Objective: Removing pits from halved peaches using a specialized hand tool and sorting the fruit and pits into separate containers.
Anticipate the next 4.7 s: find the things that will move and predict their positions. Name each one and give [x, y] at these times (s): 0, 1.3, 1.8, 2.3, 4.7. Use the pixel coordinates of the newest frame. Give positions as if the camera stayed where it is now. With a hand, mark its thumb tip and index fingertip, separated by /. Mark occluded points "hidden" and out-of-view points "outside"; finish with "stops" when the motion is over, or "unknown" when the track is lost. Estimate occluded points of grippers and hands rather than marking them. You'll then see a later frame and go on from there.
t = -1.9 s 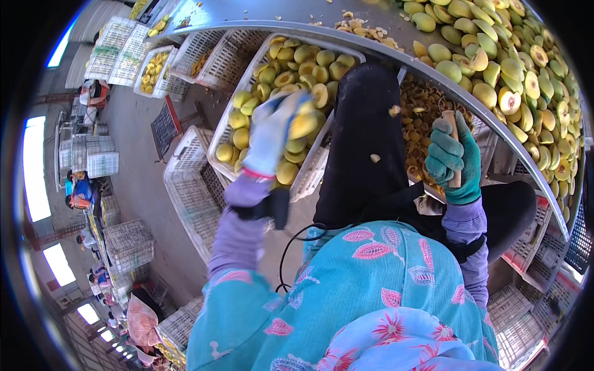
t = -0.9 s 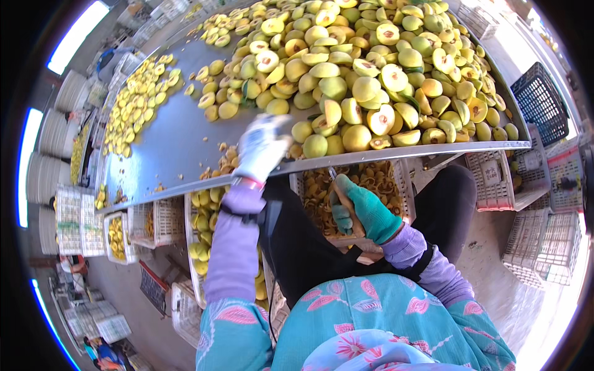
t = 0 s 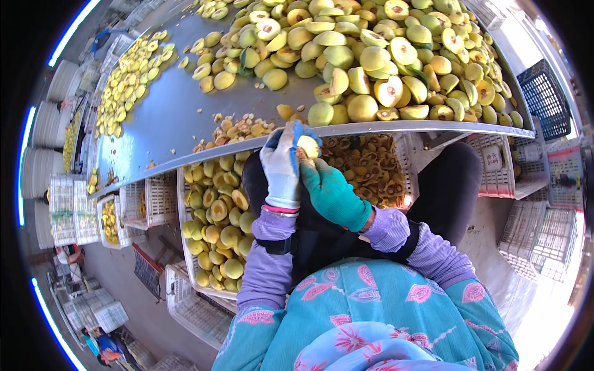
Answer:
wooden-handled pitting tool: [304, 161] [339, 170] [332, 121] [311, 144] [353, 193]
peach half: [275, 79] [275, 79] [277, 92] [293, 135] [239, 202]
left hand: [289, 124]/[304, 127] [175, 210]/[170, 208] [253, 78]/[275, 73] [289, 127]/[291, 112] [230, 209]/[227, 199]
right hand: [302, 168]/[303, 164] [337, 137]/[327, 162] [328, 103]/[320, 125] [303, 143]/[309, 141] [350, 163]/[339, 187]

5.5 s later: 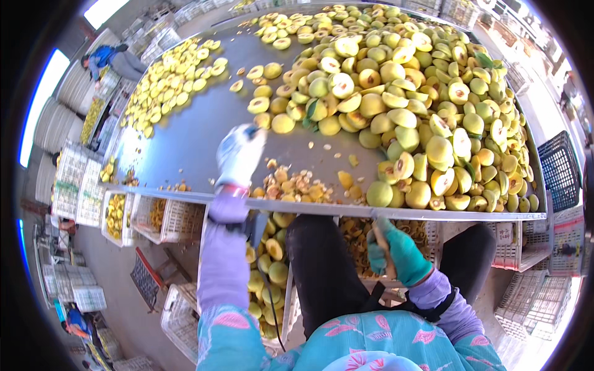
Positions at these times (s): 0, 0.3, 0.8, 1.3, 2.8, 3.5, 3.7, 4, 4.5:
wooden-handled pitting tool: [382, 244] [370, 209] [336, 201] [360, 251] [398, 204] [363, 202] [377, 211] [346, 221] [350, 230]
peach half: [283, 123] [284, 136] [330, 185] [337, 210] hidden hidden hidden hidden hidden
peach half: hidden hidden hidden hidden hidden [242, 127] [326, 134] [339, 204] [345, 219]
left hand: [262, 137]/[252, 134] [291, 133]/[286, 126] [330, 177]/[326, 166] [335, 211]/[336, 199] [267, 68]/[261, 69] [260, 116]/[258, 109] [315, 130]/[316, 117] [325, 189]/[335, 178] [340, 204]/[343, 194]
right hand: [383, 215]/[374, 237] [366, 203]/[363, 217] [332, 206]/[338, 205] [359, 221]/[356, 250] [407, 207]/[397, 222] [373, 202]/[369, 208] [368, 218]/[369, 214] [343, 225]/[345, 222] [344, 236]/[342, 240]

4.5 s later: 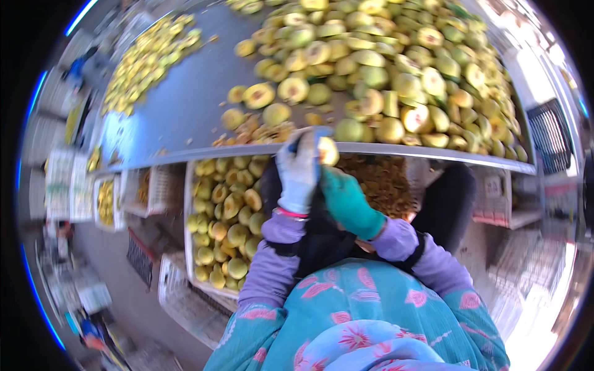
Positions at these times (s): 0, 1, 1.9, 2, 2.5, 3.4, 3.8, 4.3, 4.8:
wooden-handled pitting tool: [330, 161] [337, 179] [324, 157] [327, 162] [345, 183] [349, 187] [338, 180] [312, 140] [331, 162]
peach half: [233, 119] [238, 114] [331, 145] [340, 146] [334, 149] hidden hidden hidden hidden
peach half: [259, 96] [259, 96] [259, 96] [259, 96] [259, 96] [259, 96] [259, 96] [296, 126] [319, 135]
left hand: [320, 135]/[324, 127] [242, 109]/[229, 99] [322, 129]/[329, 125] [334, 128]/[339, 127] [337, 121]/[346, 129] [235, 164]/[230, 163] [242, 86]/[227, 89] [296, 116]/[292, 102] [305, 116]/[309, 113]
right hand: [325, 168]/[324, 174] [333, 148]/[327, 175] [322, 171]/[325, 155] [331, 166]/[330, 168] [345, 152]/[334, 179] [351, 160]/[342, 185] [338, 151]/[328, 176] [307, 139]/[316, 146] [311, 156]/[315, 155]

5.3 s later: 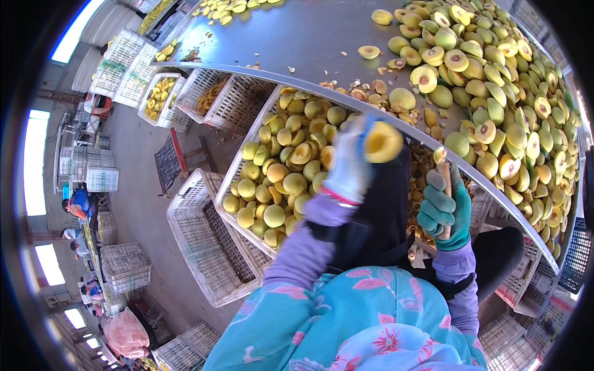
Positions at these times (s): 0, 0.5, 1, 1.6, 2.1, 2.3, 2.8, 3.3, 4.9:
wooden-handled pitting tool: [445, 193] [443, 184] [434, 126] [404, 151] [444, 200] [443, 192] [453, 139] [450, 145] [433, 209]
peach half: [368, 52] [368, 52] [404, 70] [403, 140] hidden hidden hidden hidden hidden
peach half: [423, 80] [423, 80] [423, 80] [423, 80] [423, 80] [423, 80] [420, 80] [423, 128] [450, 172]
left hand: [380, 127]/[384, 123] [285, 95]/[279, 97] [408, 68]/[407, 64] [401, 135]/[400, 115] [286, 152]/[277, 136] [277, 153]/[263, 145] [431, 75]/[427, 72] [427, 134]/[433, 123] [458, 157]/[458, 158]
right hand: [455, 164]/[445, 181] [454, 158]/[439, 170] [435, 122]/[431, 133] [411, 156]/[409, 163] [454, 170]/[439, 188] [452, 163]/[437, 175] [461, 144]/[449, 148] [439, 142]/[442, 150] [449, 185]/[432, 197]

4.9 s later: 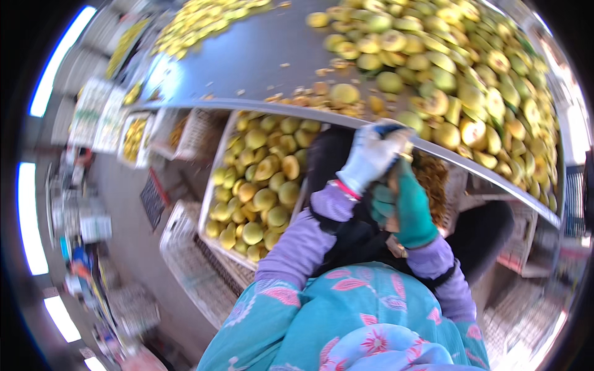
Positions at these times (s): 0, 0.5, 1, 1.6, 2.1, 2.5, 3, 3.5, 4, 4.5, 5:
wooden-handled pitting tool: [394, 190] [408, 195] [369, 97] [372, 101] [372, 101] [372, 101] hidden hidden hidden hidden hidden
white crate of pitted peach halves: [260, 185] [260, 185] [260, 185] [260, 185] [242, 174] [256, 189] [264, 189] [296, 215] [296, 277] [356, 335] [414, 368]
red folding stool with black webbing: hidden hidden hidden [378, 299] [378, 299] [378, 299] [404, 284] [439, 289] [416, 280] [416, 280] hidden
peach half: [405, 148] [307, 177] hidden hidden hidden hidden hidden hidden hidden hidden hidden
left hand: [408, 132]/[410, 132] [309, 163]/[298, 143] [252, 188]/[229, 183] [255, 194]/[233, 186] [218, 232]/[206, 230] [232, 257]/[237, 256] [224, 242]/[232, 237] [285, 255]/[280, 248] [308, 305]/[303, 300] [363, 344]/[358, 343] outside/[414, 369]
right hand: [403, 161]/[387, 179] [411, 164]/[397, 184] [366, 102]/[372, 92] [360, 239]/[353, 230] [295, 171]/[303, 164] [346, 247]/[355, 243] [428, 280]/[435, 268] [458, 267]/[471, 257] [528, 359]/[536, 354] [525, 344]/[540, 336] [522, 347]/[537, 338]

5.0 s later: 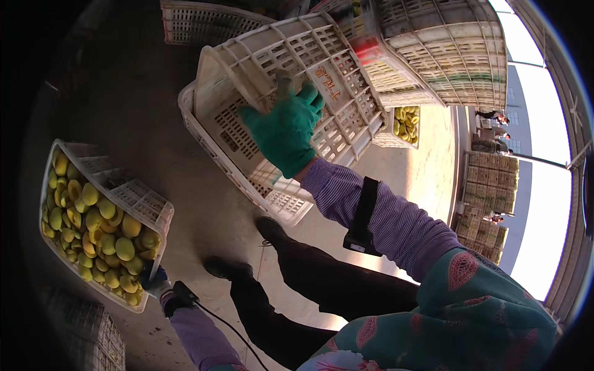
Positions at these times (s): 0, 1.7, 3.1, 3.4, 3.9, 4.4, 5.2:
white crate of pitted peach halves: [104, 227] [364, 210] [439, 211] [463, 193] [450, 123] [449, 122] [451, 131]
left hand: [140, 263]/[140, 256] [398, 200]/[395, 199] [424, 256]/[422, 250] [456, 248]/[447, 239] [450, 182]/[445, 174] [453, 169]/[447, 167] [443, 183]/[441, 174]
right hand: [250, 107]/[287, 65] [436, 165]/[432, 165] [457, 176]/[455, 173] [481, 145]/[475, 153] [469, 75]/[461, 82] [461, 67]/[454, 68] [460, 71]/[455, 80]

